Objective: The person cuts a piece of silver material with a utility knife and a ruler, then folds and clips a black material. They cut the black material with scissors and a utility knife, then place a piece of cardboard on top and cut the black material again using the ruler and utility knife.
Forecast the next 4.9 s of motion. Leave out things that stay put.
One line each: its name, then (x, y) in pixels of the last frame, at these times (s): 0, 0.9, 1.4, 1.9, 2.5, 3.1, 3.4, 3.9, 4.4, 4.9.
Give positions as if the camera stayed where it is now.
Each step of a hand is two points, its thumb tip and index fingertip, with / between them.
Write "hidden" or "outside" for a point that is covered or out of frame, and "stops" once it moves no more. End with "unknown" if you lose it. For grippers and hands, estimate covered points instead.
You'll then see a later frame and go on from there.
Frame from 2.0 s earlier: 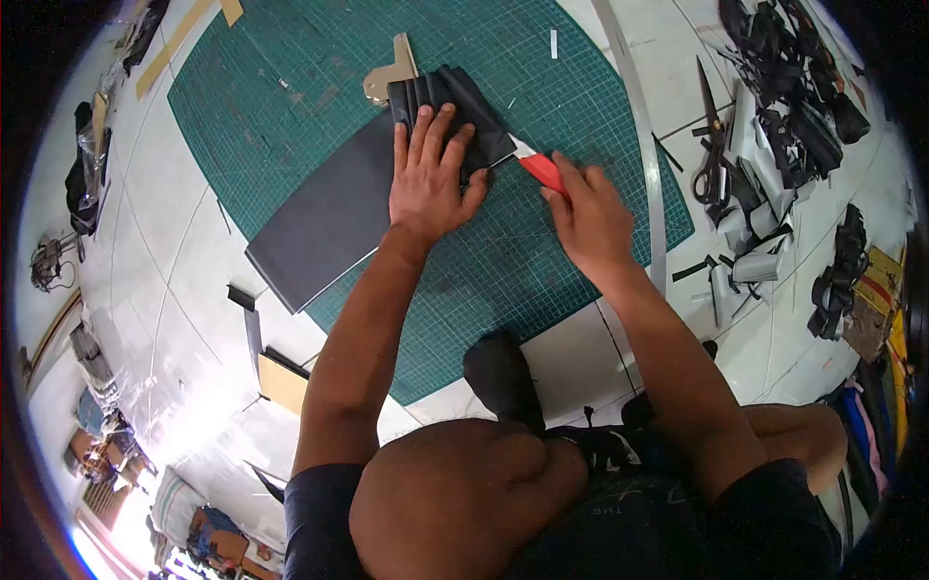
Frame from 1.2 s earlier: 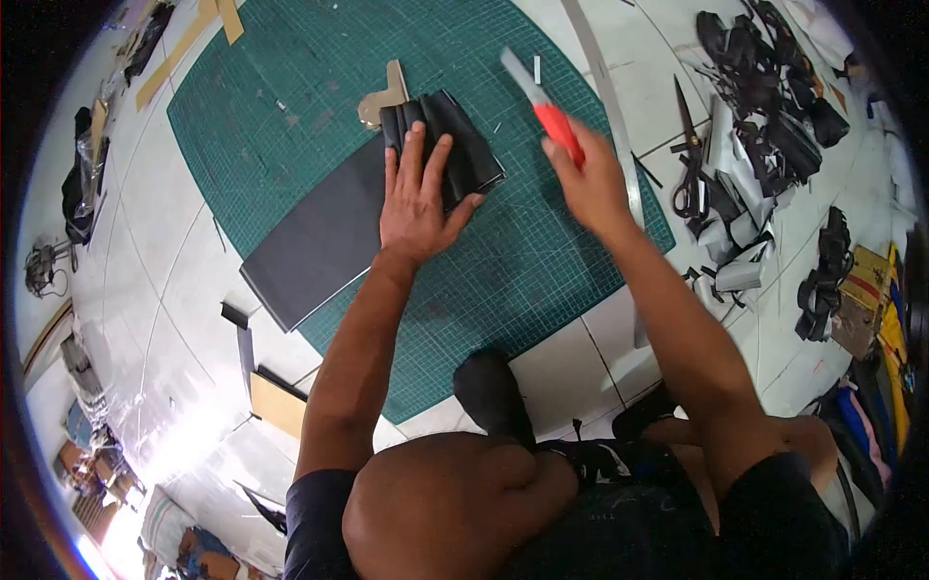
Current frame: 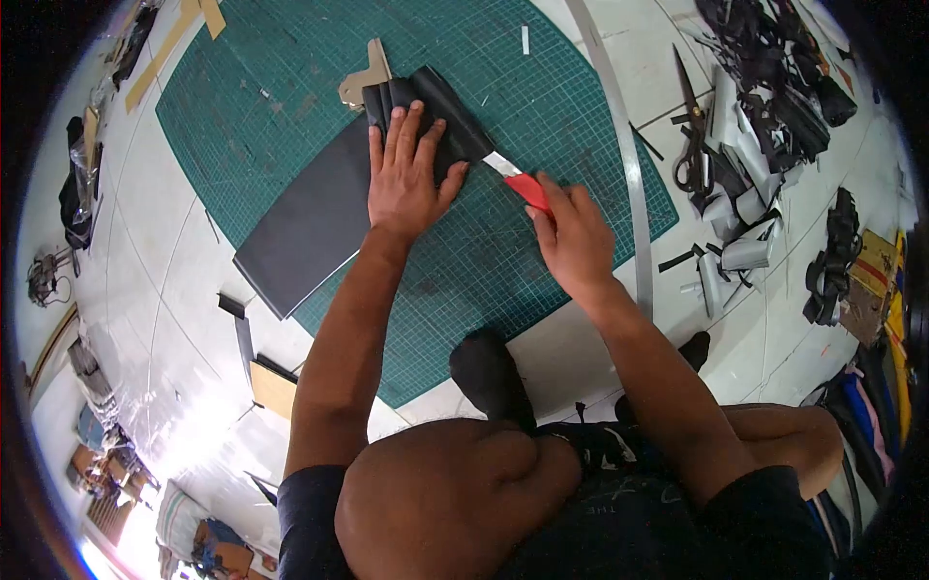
red utility knife: (520, 184) (488, 42) (573, 188) (523, 226) (512, 185) (517, 175) (514, 165) (497, 36) (566, 204) (520, 217)
left hand: (462, 163)/(439, 120) (461, 165)/(441, 122) (462, 171)/(419, 110) (450, 154)/(430, 114) (458, 158)/(432, 112) unknown
right hand: (534, 210)/(544, 177) (488, 67)/(509, 42) (571, 218)/(591, 187) (531, 254)/(546, 218) (525, 212)/(536, 179) (532, 202)/(541, 169) (532, 191)/(540, 158) (499, 69)/(521, 40) (563, 235)/(582, 201) (530, 249)/(544, 211)

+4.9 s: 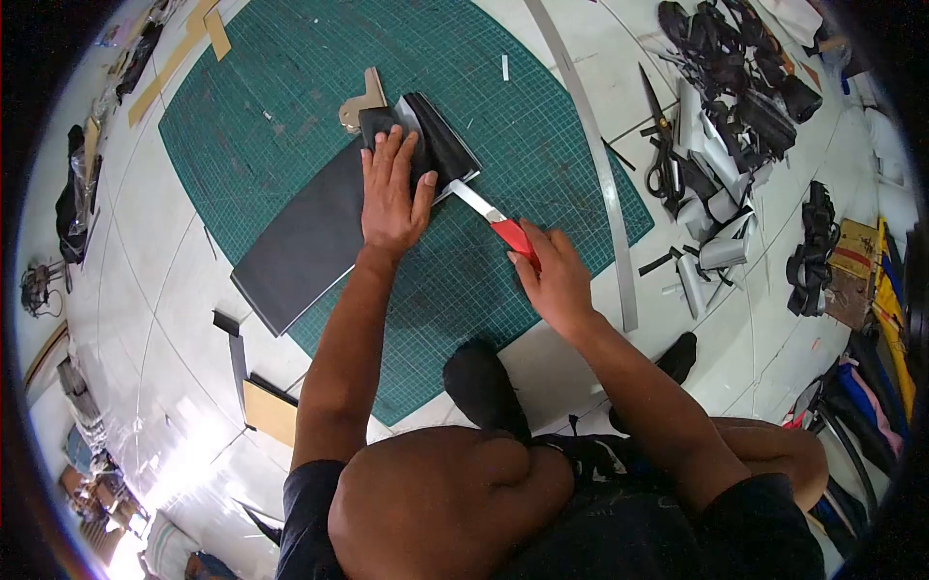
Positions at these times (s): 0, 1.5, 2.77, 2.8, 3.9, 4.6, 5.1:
red utility knife: (505, 228) (499, 182) (547, 176) (551, 184) (498, 196) (510, 176) (482, 138)
left hand: (428, 171)/(412, 132) (443, 177)/(420, 147) (421, 169)/(373, 132) (411, 164)/(363, 131) (451, 181)/(412, 135) stops
right hand: (515, 257)/(526, 222) (514, 208)/(520, 177) (545, 205)/(561, 176) (549, 213)/(565, 184) (513, 225)/(523, 189) (529, 203)/(532, 172) (500, 162)/(501, 131)

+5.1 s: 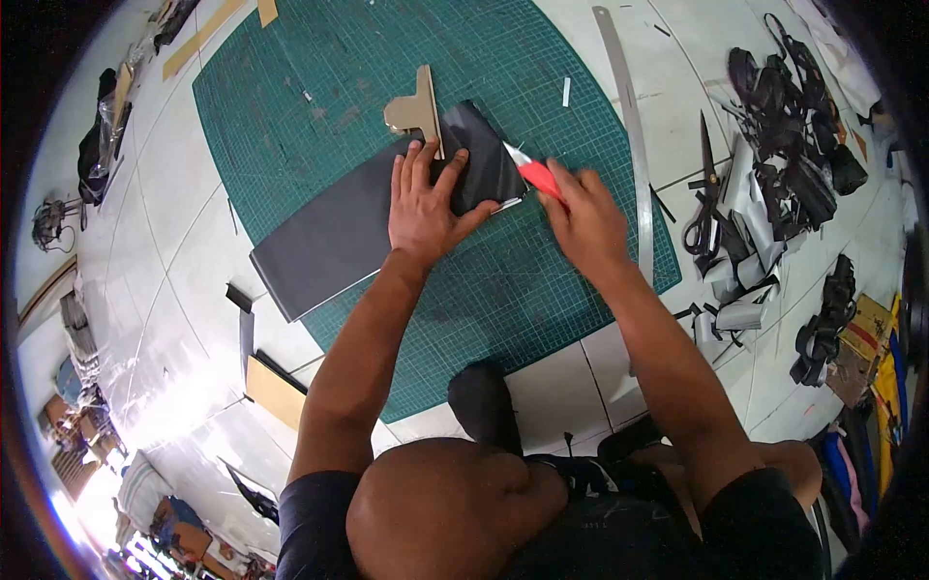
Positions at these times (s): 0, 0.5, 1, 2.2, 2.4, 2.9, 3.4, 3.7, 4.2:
red utility knife: (533, 171) (656, 133) (690, 271) (661, 272) stops
stack of black material strips: (372, 212) (374, 218) (393, 206) (383, 207) stops
large metal clip: (415, 110) (415, 110) (415, 110) (428, 129) (432, 129) (461, 119) (482, 119) (472, 114) (487, 117)
left hand: (494, 206)/(463, 149) (492, 202)/(460, 147) (341, 198)/(320, 169) (396, 192)/(357, 164) stops
right hand: (546, 197)/(552, 164) (650, 158)/(659, 140) (675, 286)/(697, 274) (382, 125)/(400, 97) (359, 129)/(386, 108) (382, 84)/(421, 89) (484, 51)/(503, 84) (501, 51)/(506, 92) (470, 62)/(495, 99)

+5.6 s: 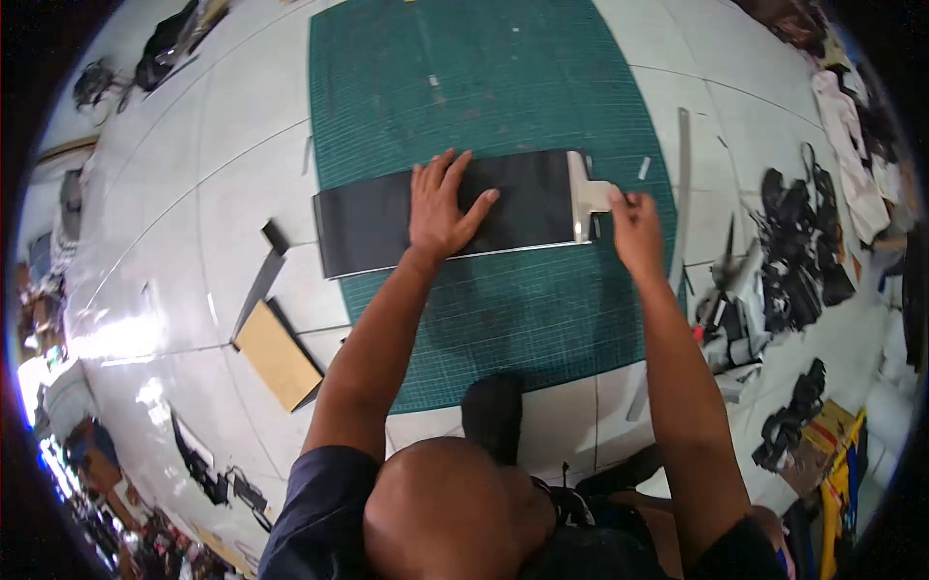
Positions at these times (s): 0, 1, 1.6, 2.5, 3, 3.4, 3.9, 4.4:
stack of black material strips: (467, 203) (506, 212) (394, 174) (446, 232) (483, 243) (484, 245) (464, 262) (448, 259)
large metal clip: (588, 196) (593, 200) (442, 46) (319, 283) stops
left hand: (491, 193)/(466, 156) (582, 175)/(596, 159) (420, 46)/(404, 47) (323, 297)/(319, 312) (523, 195)/(504, 170) (522, 198)/(508, 174) (519, 204)/(508, 178) (448, 200)/(431, 177)
right hand: (611, 192)/(625, 199) (620, 237)/(627, 231) (645, 298)/(651, 285) (613, 311)/(623, 293) (545, 309)/(545, 287) (558, 292)/(568, 269) (570, 241)/(599, 227) (591, 235)/(605, 228)

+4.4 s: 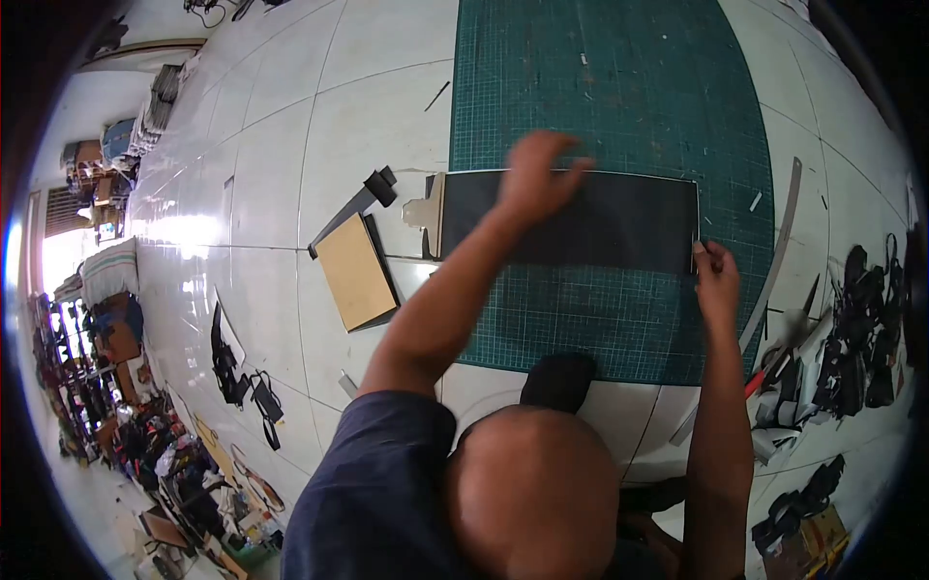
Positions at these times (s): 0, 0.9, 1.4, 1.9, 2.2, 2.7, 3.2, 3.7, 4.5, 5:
stack of black material strips: (573, 220) (579, 203) stops
tan cardboard rectangle: (356, 271) (351, 273) (308, 271) (615, 284) (642, 253) (643, 221) stops
left hand: (585, 167)/(573, 141) (341, 297)/(340, 306) (305, 315)/(300, 304) (544, 231)/(546, 234) (573, 238)/(572, 211) (575, 209)/(559, 183) (577, 237)/(572, 188) (568, 268)/(575, 221) stops
right hand: (698, 246)/(710, 246) (715, 311)/(726, 298) (725, 310)/(734, 297) (678, 282)/(674, 265) (670, 270)/(671, 275) (675, 244)/(694, 235) (686, 253)/(706, 235) (679, 277)/(687, 255) stops

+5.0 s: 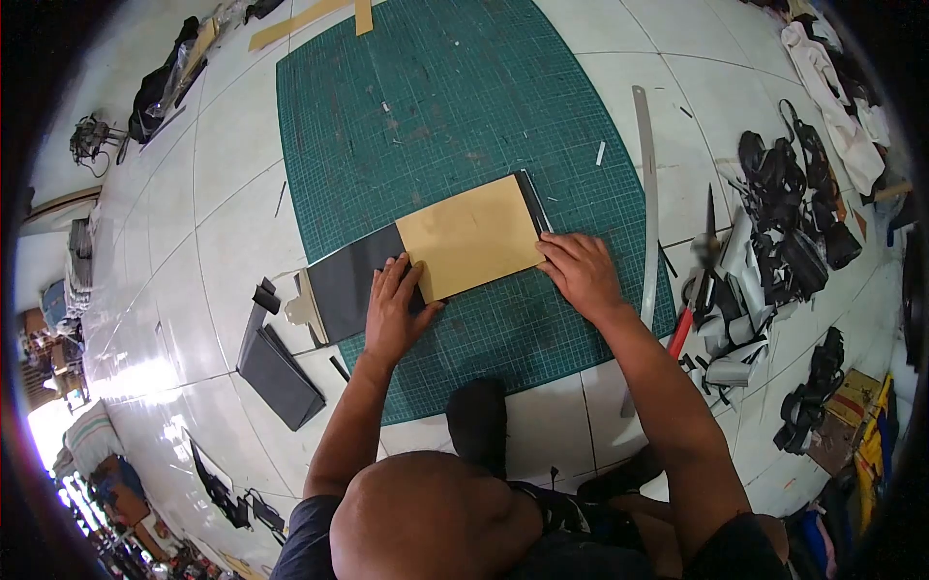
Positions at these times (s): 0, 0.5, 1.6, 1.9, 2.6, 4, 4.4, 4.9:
long steel ruler: (652, 228) (652, 228) (650, 241) (650, 236) (517, 213) (520, 221) (520, 221) (522, 246)
left hand: (433, 307)/(418, 264) (435, 304)/(419, 265) (514, 271)/(506, 202) (516, 268)/(505, 202) (510, 258)/(505, 199) (533, 268)/(509, 189) stops
right hand: (543, 266)/(541, 243) (566, 267)/(572, 242) (637, 332)/(653, 329) (646, 328)/(651, 321) (552, 336)/(571, 320) (551, 336)/(572, 320) (553, 335)/(574, 320) (678, 326)/(697, 326)

